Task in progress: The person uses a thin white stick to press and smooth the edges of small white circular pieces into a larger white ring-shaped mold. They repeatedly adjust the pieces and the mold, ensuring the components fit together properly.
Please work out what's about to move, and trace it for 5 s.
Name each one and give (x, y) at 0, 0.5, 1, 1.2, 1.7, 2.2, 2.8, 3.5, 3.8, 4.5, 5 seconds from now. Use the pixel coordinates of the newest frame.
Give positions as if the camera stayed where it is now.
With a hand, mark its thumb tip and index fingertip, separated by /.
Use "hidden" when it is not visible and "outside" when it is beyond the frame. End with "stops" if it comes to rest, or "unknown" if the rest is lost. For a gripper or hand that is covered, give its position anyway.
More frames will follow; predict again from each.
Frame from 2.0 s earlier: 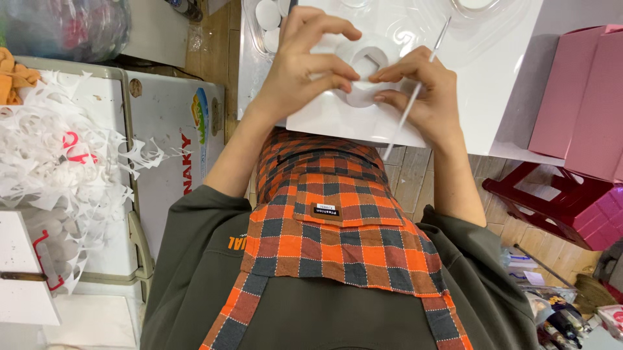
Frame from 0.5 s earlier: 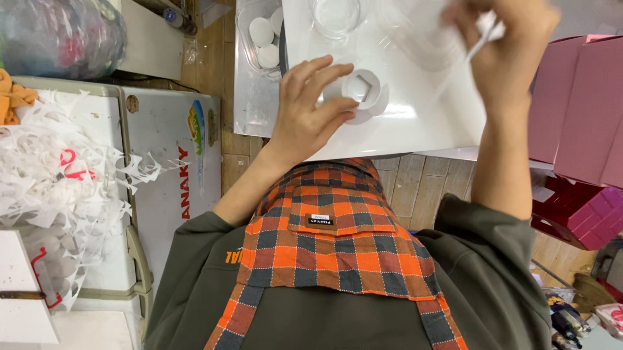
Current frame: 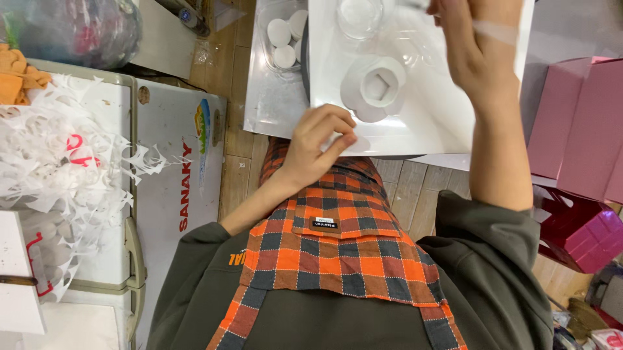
thin white brush: (419, 5) (435, 60) (449, 107) (454, 116) (457, 114) (469, 131) (400, 131) (400, 129) (400, 128) (398, 120) (385, 107)
white ring-shaped flower mold: (378, 86) (378, 86) (378, 86) (378, 86) (378, 86) (378, 86) (378, 86) (378, 86) (378, 86) (372, 65) (367, 64)
small white disc: (356, 143) (359, 136) (332, 134) (332, 134) (327, 131) (329, 127) (358, 105) (358, 101) (358, 99) (359, 93) (353, 86)
left hand: (355, 135)/(347, 133) (363, 127)/(355, 126) (339, 121)/(331, 117) (340, 122)/(334, 119) (339, 122)/(333, 119) (340, 118)/(333, 116) (356, 90)/(344, 89) (354, 81)/(341, 84) (353, 81)/(340, 81) (364, 88)/(362, 77) (357, 87)/(354, 75)
right hand: (441, 1)/(433, 17) outside/(455, 3) (404, 100)/(397, 100) (403, 107)/(403, 100) (416, 104)/(407, 105) (448, 105)/(424, 100) (383, 92)/(403, 115) (382, 93)/(403, 112) (381, 90)/(402, 111) (374, 87)/(402, 102) (376, 88)/(378, 88)

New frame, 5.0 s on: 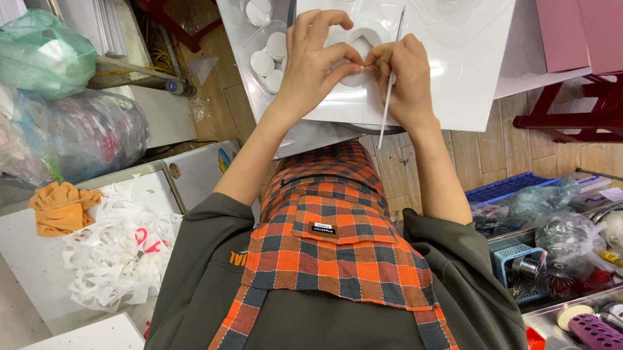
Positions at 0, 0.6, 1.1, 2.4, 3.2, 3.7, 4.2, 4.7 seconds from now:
thin white brush: (391, 78) (492, 47) (513, 61) hidden hidden hidden hidden (448, 83)
white ring-shaped flower mold: (361, 51) (362, 44) (360, 37) (362, 55) (368, 60) (363, 54) stops
small white disc: hidden hidden hidden hidden hidden (328, 45) (312, 36) (334, 60)
clear plastic tray: (453, 10) (457, 8) (468, 7) outside stops
left hand: (359, 74)/(351, 65) (346, 56)/(344, 43) (305, 27)/(303, 7) (356, 76)/(346, 69) (362, 79)/(350, 69) (320, 39)/(328, 37) (301, 27)/(315, 29) (325, 53)/(332, 56)
right hand: (375, 66)/(378, 66) (472, 24)/(504, 7) (477, 51)/(480, 40) unknown

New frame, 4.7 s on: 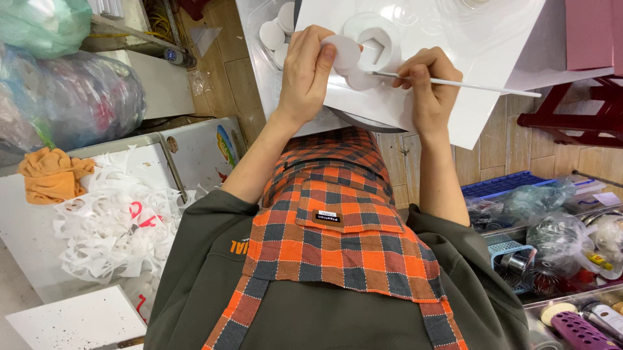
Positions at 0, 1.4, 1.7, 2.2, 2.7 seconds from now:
thin white brush: (456, 84) (414, 86) (411, 87) (408, 86) (407, 83)
small white disc: (341, 52) (365, 82) stops
left hand: (332, 45)/(339, 47) (353, 68)/(344, 79) (352, 70)/(342, 80) (353, 69)/(339, 77) (365, 77)/(354, 69)
right hand: (419, 66)/(408, 72) (384, 63)/(411, 70) (379, 63)/(408, 70) (375, 65)/(406, 71) (375, 69)/(397, 68)

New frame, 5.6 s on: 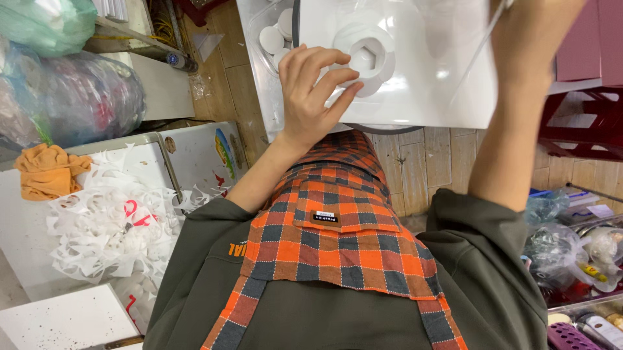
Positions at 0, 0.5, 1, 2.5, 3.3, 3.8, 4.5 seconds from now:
thin white brush: hidden hidden hidden (420, 106) (406, 103) (401, 100) (397, 83)
small white disc: hidden (338, 85) (323, 66) (373, 95) (362, 96) (360, 94) (357, 86)
left hand: (362, 84)/(353, 75) (346, 82)/(341, 81) (311, 62)/(321, 63) (363, 100)/(359, 79) (349, 82)/(342, 68) (360, 84)/(358, 78) (360, 80)/(351, 75)

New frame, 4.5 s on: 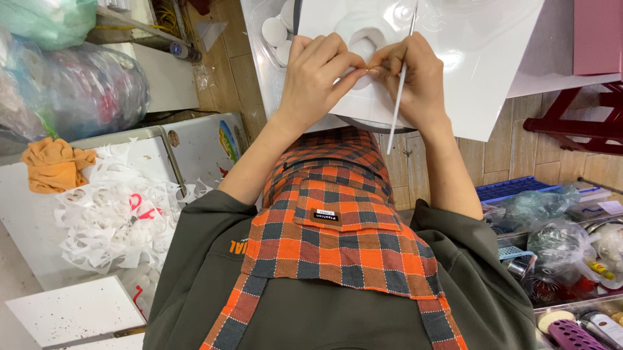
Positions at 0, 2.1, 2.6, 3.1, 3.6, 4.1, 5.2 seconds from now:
thin white brush: (403, 74) (401, 99) (425, 86) (448, 73) (470, 61) (490, 56) (486, 85)
small white disc: hidden (358, 63) (351, 74) (342, 65) (341, 61) (341, 60) (434, 62)
left hand: (365, 71)/(356, 66) (359, 69)/(351, 70) (340, 71)/(341, 68) (329, 62)/(331, 60) (327, 59)/(333, 54) (326, 57)/(334, 52) (385, 66)/(376, 63)
right hand: (377, 67)/(396, 71) (371, 92)/(395, 94) unknown

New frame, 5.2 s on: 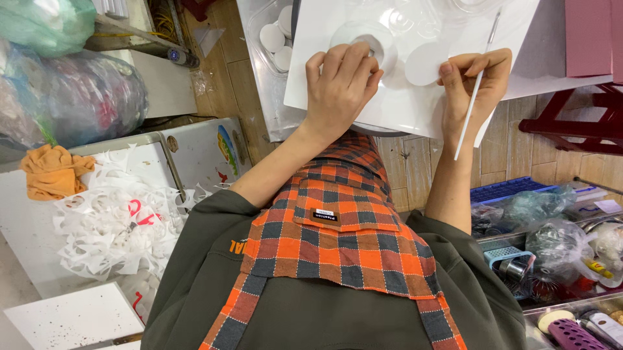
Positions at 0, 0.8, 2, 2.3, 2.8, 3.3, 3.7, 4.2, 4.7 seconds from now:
thin white brush: (478, 85) (407, 97) (411, 83) (412, 81) (406, 76) (413, 77) (415, 76) (408, 76) (417, 75)
white ring-shaped flower mold: (368, 51) (370, 48) (371, 45) (373, 44) (375, 43) (375, 42) (376, 42) (379, 44) (384, 46)
small white disc: (426, 64) (356, 79) (362, 79) (365, 75) (365, 73) (368, 71) (366, 74) (371, 78) (377, 79)
left hand: (379, 70)/(371, 67) (354, 60)/(341, 66) (359, 62)/(348, 59) (368, 66)/(361, 60) (363, 70)/(363, 56) (362, 69)/(360, 60) (366, 66)/(363, 58) (368, 71)/(365, 61) (373, 69)/(366, 63)
right hand: (444, 60)/(473, 71) (376, 72)/(402, 84) (380, 63)/(408, 71) (376, 66)/(401, 67) (383, 64)/(396, 70) (381, 62)/(399, 66) (382, 64)/(405, 68) (386, 66)/(393, 70) (388, 65)/(405, 71)

